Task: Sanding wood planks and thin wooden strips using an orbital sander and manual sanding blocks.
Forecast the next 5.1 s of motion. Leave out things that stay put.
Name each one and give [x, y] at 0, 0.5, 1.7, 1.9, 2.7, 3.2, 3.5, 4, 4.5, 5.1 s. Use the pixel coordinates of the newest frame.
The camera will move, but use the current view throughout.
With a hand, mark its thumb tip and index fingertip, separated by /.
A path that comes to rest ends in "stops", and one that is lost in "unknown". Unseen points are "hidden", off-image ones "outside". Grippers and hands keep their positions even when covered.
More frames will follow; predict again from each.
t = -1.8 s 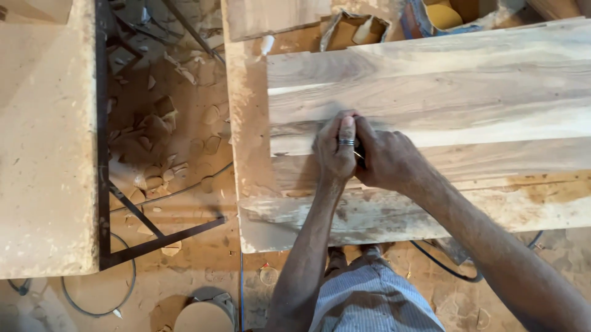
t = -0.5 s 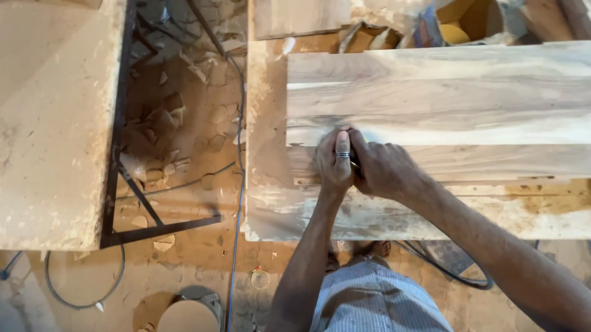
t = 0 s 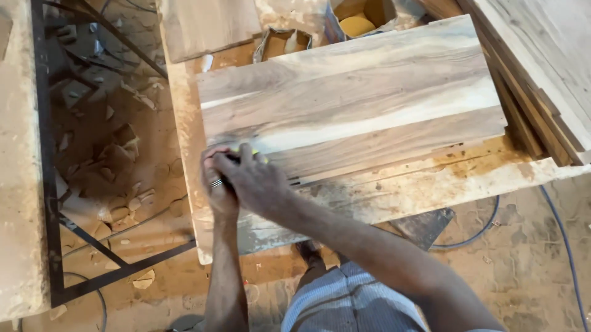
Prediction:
black orbital sander with yellow pad: [236, 172] [327, 149] [378, 111] [369, 109] [331, 151] [219, 138] [259, 90] [447, 60] [427, 116] [344, 65]
wooden panel with pale stripe: [349, 109] [349, 109] [339, 106] [338, 110] [329, 122] [323, 126] [342, 129] [339, 120] [326, 118] [342, 124]
left hand: [210, 163]/[229, 153] [313, 134]/[314, 122] [338, 156]/[329, 130] [324, 171]/[313, 144] [243, 205]/[232, 186] [221, 213]/[211, 198] [275, 177]/[254, 149] [332, 106]/[307, 66] [332, 78]/[307, 57] [310, 75]/[308, 71]
right hand: [231, 180]/[226, 157] [325, 148]/[328, 124] [375, 100]/[382, 93] [365, 100]/[372, 95] [327, 137]/[333, 127] [199, 123]/[208, 120] [247, 70]/[250, 68] [444, 44]/[454, 39] [426, 96]/[440, 90] [340, 52]/[350, 46]

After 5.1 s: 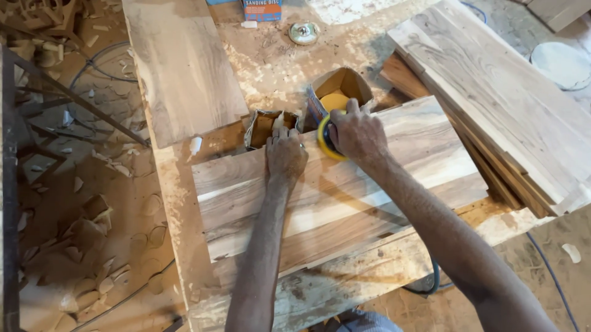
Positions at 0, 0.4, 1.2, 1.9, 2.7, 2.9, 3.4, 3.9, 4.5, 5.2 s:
black orbital sander with yellow pad: [335, 136] [397, 108] [363, 216] [516, 312] [549, 224] [563, 230] [569, 243] [563, 257] [440, 305] [438, 287]
wooden panel with pale stripe: [337, 189] [315, 202] [314, 194] [389, 265] [379, 271] [385, 278] [394, 291] [389, 287] [408, 294] [396, 285]
left hand: [299, 142]/[296, 138] [314, 146]/[288, 141] [315, 149]/[287, 133] [395, 254]/[355, 243] [262, 325]/[248, 321] [266, 327]/[248, 325] outside [276, 321]/[253, 323] [282, 319]/[244, 315] [280, 312]/[242, 315]
right hand: [330, 125]/[339, 119] [397, 92]/[402, 86] [359, 209]/[363, 197] [504, 319]/[542, 293] [543, 216]/[544, 204] [548, 220]/[551, 209] [541, 238]/[540, 226] [559, 263]/[573, 243] [428, 304]/[431, 285] [427, 285]/[420, 259]

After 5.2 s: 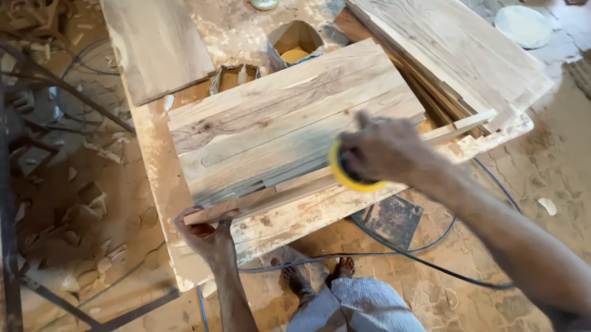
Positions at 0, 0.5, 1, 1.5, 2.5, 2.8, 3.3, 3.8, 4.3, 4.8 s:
black orbital sander with yellow pad: [356, 161] [345, 163] [383, 160] [388, 152] [185, 211] [191, 209] [228, 182] [207, 199] [393, 252] [462, 237]
wooden panel with pale stripe: [332, 180] [342, 177] [328, 194] [340, 172] [317, 181] [334, 183] [321, 185] [352, 168] [345, 177] [317, 201]
left hand: [233, 207]/[198, 208] [242, 206]/[206, 206] [242, 225]/[202, 227] [229, 204]/[200, 201] [229, 208]/[207, 193] [232, 208]/[214, 196] [243, 200]/[220, 198] [226, 207]/[220, 193] [297, 197]/[262, 170] [351, 188]/[324, 170]
right hand: [346, 158]/[342, 143] [333, 157]/[330, 142] [357, 156]/[364, 151] [376, 166]/[385, 158] [169, 208]/[176, 194] [179, 213]/[185, 200] [201, 185]/[216, 180] [207, 222]/[192, 214] [386, 275]/[429, 221] [472, 233]/[478, 230]

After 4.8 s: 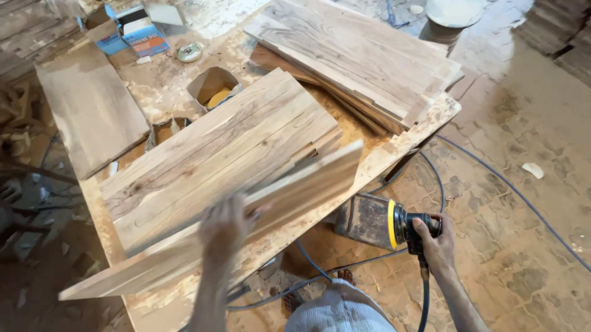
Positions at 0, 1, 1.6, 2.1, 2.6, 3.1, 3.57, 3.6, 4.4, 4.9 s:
black orbital sander with yellow pad: [409, 227] [368, 209] [374, 196] [365, 226] [379, 210] [349, 208] [345, 202] [345, 200] [415, 197] [414, 214]
wooden panel with pale stripe: [235, 231] [220, 236] [215, 252] [201, 257] [204, 252] [199, 245] [200, 249] [200, 248] [109, 141] [79, 196]
left hand: [268, 209]/[240, 198] [316, 209]/[296, 200] [320, 214]/[294, 208] [314, 231]/[297, 223] [306, 245]/[303, 233] [305, 207]/[290, 190] [309, 200]/[289, 193] [308, 200]/[288, 193] outside outside
right hand: [415, 221]/[425, 216] [373, 197]/[369, 194] [385, 185]/[376, 179] [366, 210]/[361, 213] [384, 197]/[370, 192] [363, 206]/[365, 202] [359, 200]/[357, 196] [361, 197]/[359, 193] [419, 197]/[458, 174] [418, 217]/[455, 200]

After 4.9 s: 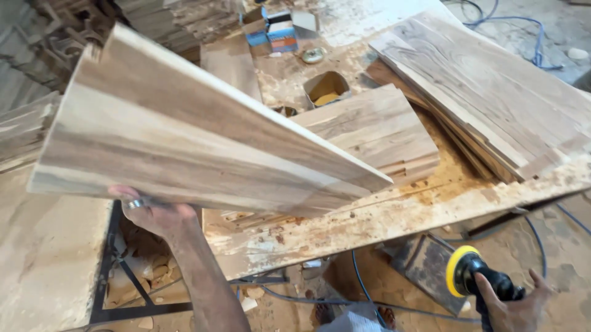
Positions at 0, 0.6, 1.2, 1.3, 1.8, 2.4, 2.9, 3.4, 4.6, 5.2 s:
black orbital sander with yellow pad: [473, 275] [452, 280] [428, 274] [423, 276] [440, 265] [430, 247] [428, 252] [446, 245] [423, 225] [415, 245]
wooden panel with pale stripe: [199, 143] [182, 212] [264, 218] [266, 219] [286, 221] [281, 230] [284, 223] [284, 225] [271, 229] [281, 214]
left hand: [119, 199]/[131, 172] [240, 186]/[203, 202] [226, 186]/[232, 197] [220, 188]/[232, 202] [228, 200]/[241, 214] [370, 236]/[353, 225] [365, 242]/[357, 224] [372, 239]/[354, 228] [351, 246]/[347, 234] [380, 217]/[355, 206]
right hand: [476, 279]/[529, 279] [457, 276]/[499, 270] [443, 269]/[441, 266] [438, 270]/[436, 269] [453, 260]/[450, 259] [441, 234]/[435, 235] [437, 241]/[432, 244] [460, 239]/[453, 234] [424, 211]/[418, 209] [432, 248]/[426, 247]

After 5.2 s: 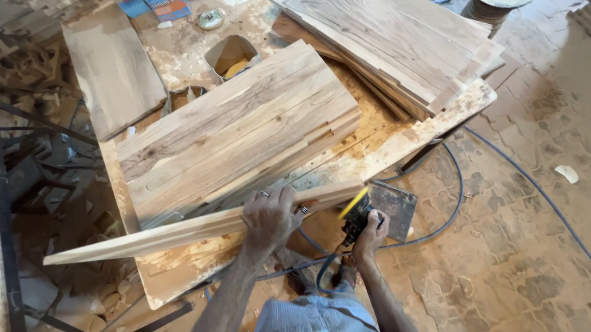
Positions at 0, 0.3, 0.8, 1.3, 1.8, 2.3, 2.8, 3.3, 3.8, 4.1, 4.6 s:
black orbital sander with yellow pad: [360, 210] [368, 199] [359, 154] [285, 179] [252, 198] [343, 168] [218, 210] [230, 206] [174, 233] [115, 252] [114, 262]
wooden panel with pale stripe: [208, 226] [211, 219] [225, 213] [238, 209] [227, 219] [242, 216] [236, 213] [215, 217] [221, 217] [201, 221] [200, 225]
left hand: [316, 200]/[289, 195] [319, 199]/[294, 193] [287, 187]/[265, 169] [160, 242]/[131, 244] [137, 253]/[95, 256] [143, 251]/[113, 257] [146, 248]/[122, 249] [142, 244]/[118, 245] [149, 243]/[127, 240] [149, 241]/[122, 241] [144, 244]/[119, 242]
right hand: [375, 210]/[371, 210] [383, 198]/[386, 196] [349, 153]/[372, 120] [283, 194]/[295, 158] [246, 215]/[252, 174] [343, 179]/[364, 145] [218, 224]/[228, 190] [229, 224]/[242, 190] [173, 248]/[179, 212] [118, 272]/[115, 234] [114, 279]/[108, 241]

